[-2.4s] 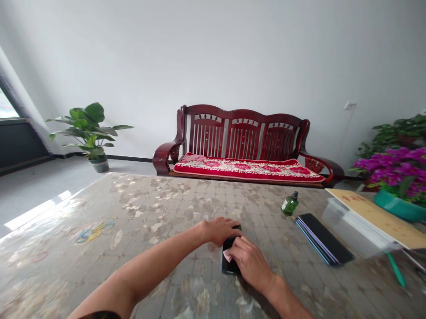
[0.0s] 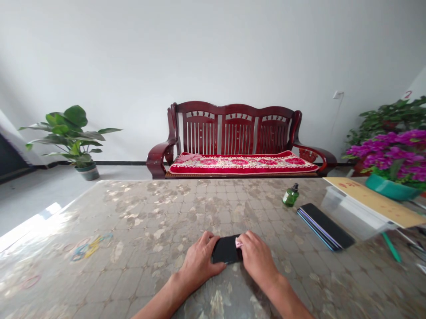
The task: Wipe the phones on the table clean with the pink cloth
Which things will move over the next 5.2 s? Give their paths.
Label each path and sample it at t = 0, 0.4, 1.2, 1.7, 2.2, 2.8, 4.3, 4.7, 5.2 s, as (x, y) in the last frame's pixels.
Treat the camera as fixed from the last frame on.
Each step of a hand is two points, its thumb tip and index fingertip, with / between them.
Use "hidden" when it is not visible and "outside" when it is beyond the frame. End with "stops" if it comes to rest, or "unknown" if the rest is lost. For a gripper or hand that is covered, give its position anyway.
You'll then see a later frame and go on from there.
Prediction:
smartphone with a blue back: (230, 248) (231, 246) (231, 245) (232, 245) (231, 244) (232, 238) stops
small pink cloth: (238, 242) (229, 245) (241, 234) (242, 236) (242, 233) (246, 227) (241, 227) (222, 235) (230, 231)
left hand: (219, 264)/(222, 241) (221, 261)/(223, 239) (222, 259)/(223, 238) (222, 259)/(222, 238) (218, 258)/(215, 241) (217, 243)/(217, 232) (218, 243)/(218, 242) stops
right hand: (243, 243)/(238, 247) (237, 245)/(230, 249) (244, 234)/(239, 238) (245, 238)/(239, 242) (245, 235)/(240, 236) (250, 228)/(246, 228) (245, 228)/(239, 229) (226, 236)/(222, 238) (234, 231)/(230, 233)

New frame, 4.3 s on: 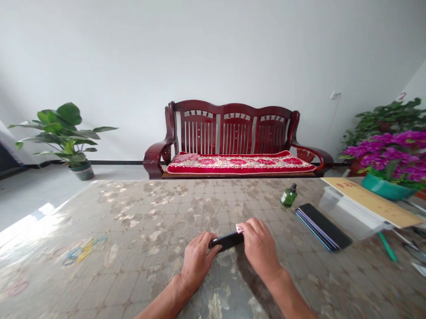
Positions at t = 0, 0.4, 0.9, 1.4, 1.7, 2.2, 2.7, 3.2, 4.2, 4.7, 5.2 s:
smartphone with a blue back: (229, 240) (228, 238) (227, 239) (228, 237) (227, 237) (228, 238) (232, 236) (235, 232) (237, 224) (231, 227) (232, 228)
small pink cloth: (240, 229) (220, 237) (228, 232) (243, 225) (231, 230) (233, 230) (247, 222) (249, 223) (244, 215) (236, 215) (237, 217)
left hand: (216, 244)/(216, 244) (217, 245)/(217, 245) (216, 243)/(216, 242) (216, 243)/(215, 242) (215, 243)/(215, 242) (215, 241)/(215, 241) (216, 241)/(218, 241) (243, 226)/(242, 230) (233, 222)/(235, 223) (228, 222)/(230, 223) (226, 224)/(228, 224)
right hand: (243, 230)/(238, 231) (224, 238)/(220, 240) (232, 233)/(228, 234) (246, 227)/(241, 229) (235, 230)/(232, 233) (238, 230)/(234, 231) (252, 225)/(246, 225) (256, 224)/(250, 223) (251, 218)/(244, 214) (244, 218)/(236, 214) (244, 220)/(237, 216)

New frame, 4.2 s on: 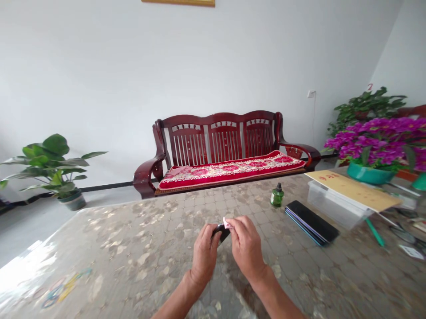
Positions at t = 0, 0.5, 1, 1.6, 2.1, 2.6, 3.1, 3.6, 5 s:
smartphone with a blue back: (222, 233) (217, 237) (217, 239) (213, 242) (209, 241) (210, 237) (205, 242) (205, 246) (213, 253)
small pink cloth: (227, 223) (217, 225) (218, 227) (213, 227) (221, 226) (214, 224) (226, 232) (221, 234) (228, 236)
left hand: (218, 232)/(221, 233) (213, 233)/(216, 233) (211, 235)/(213, 235) (208, 236)/(209, 234) (203, 235)/(202, 232) (204, 232)/(204, 232) (193, 242)/(189, 244) (195, 254)/(193, 257) (202, 267)/(208, 271)
right hand: (233, 226)/(227, 222) (225, 226)/(218, 224) (225, 228)/(218, 225) (220, 229)/(213, 226) (224, 226)/(220, 227) (218, 225)/(212, 224) (228, 233)/(223, 235) (226, 235)/(219, 234) (231, 236)/(227, 236)

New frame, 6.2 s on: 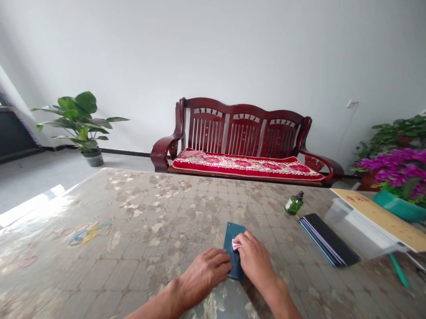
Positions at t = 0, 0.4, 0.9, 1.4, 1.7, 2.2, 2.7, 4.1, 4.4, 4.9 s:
small pink cloth: (236, 245) (240, 226) (234, 231) (232, 231) (231, 230) (228, 224) (227, 227) (232, 231) (232, 240) (233, 238)
right hand: (243, 245)/(235, 246) (242, 226)/(238, 230) (239, 231)/(234, 233) (236, 231)/(232, 234) (236, 229)/(231, 232) (233, 224)/(228, 228) (232, 227)/(227, 231) (237, 232)/(233, 237) (238, 238)/(233, 243) (239, 237)/(234, 242)

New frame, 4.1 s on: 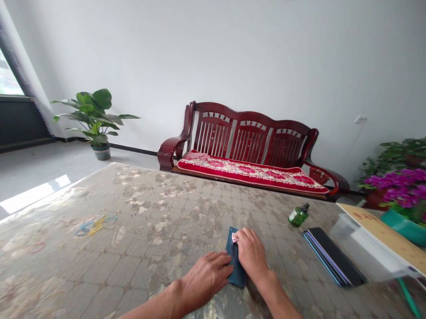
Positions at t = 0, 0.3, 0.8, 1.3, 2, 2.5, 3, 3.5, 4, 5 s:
small pink cloth: (235, 237) (234, 246) (235, 245) (237, 240) (235, 247) (234, 247) (232, 247) (231, 247) (225, 248) (228, 241)
left hand: (231, 281)/(233, 279) (232, 282)/(235, 279) (232, 281)/(235, 279) (232, 282)/(236, 276) (232, 281)/(236, 277) (233, 280)/(236, 275) (232, 280)/(236, 275) (233, 280)/(238, 275) (233, 278)/(230, 283) (215, 250)/(227, 243)
right hand: (240, 239)/(236, 244) (241, 246)/(236, 250) (241, 245)/(236, 249) (242, 241)/(237, 244) (243, 246)/(237, 250) (241, 245)/(235, 249) (240, 247)/(234, 251) (238, 245)/(232, 250) (232, 244)/(226, 250) (233, 241)/(229, 245)

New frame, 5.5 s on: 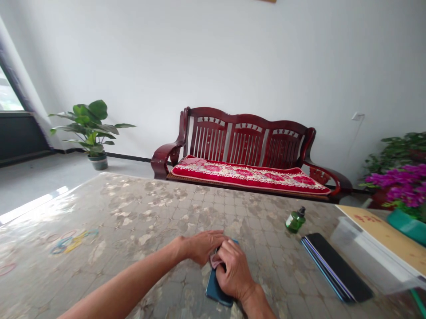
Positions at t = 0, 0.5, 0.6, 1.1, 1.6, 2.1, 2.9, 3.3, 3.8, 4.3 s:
smartphone with a blue back: (222, 272) (222, 271) (222, 272) (215, 263) (212, 264) (211, 255) (209, 253) (212, 251) stops
small pink cloth: (215, 261) (215, 262) (216, 261) (216, 261) (216, 259) (219, 253) (213, 246) (224, 241) (226, 241) (222, 244)
left hand: (210, 261)/(228, 252) (211, 255)/(223, 250) (215, 254)/(221, 249) (203, 250)/(214, 239) (193, 264)/(214, 240) (201, 269)/(202, 242) stops
right hand: (223, 266)/(217, 266) (223, 266)/(218, 266) (223, 266)/(218, 266) (224, 266)/(218, 265) (223, 265)/(216, 264) (226, 257)/(219, 257) (216, 249)/(211, 250) (226, 242)/(221, 242) (230, 242)/(224, 241) (225, 245)/(219, 247)

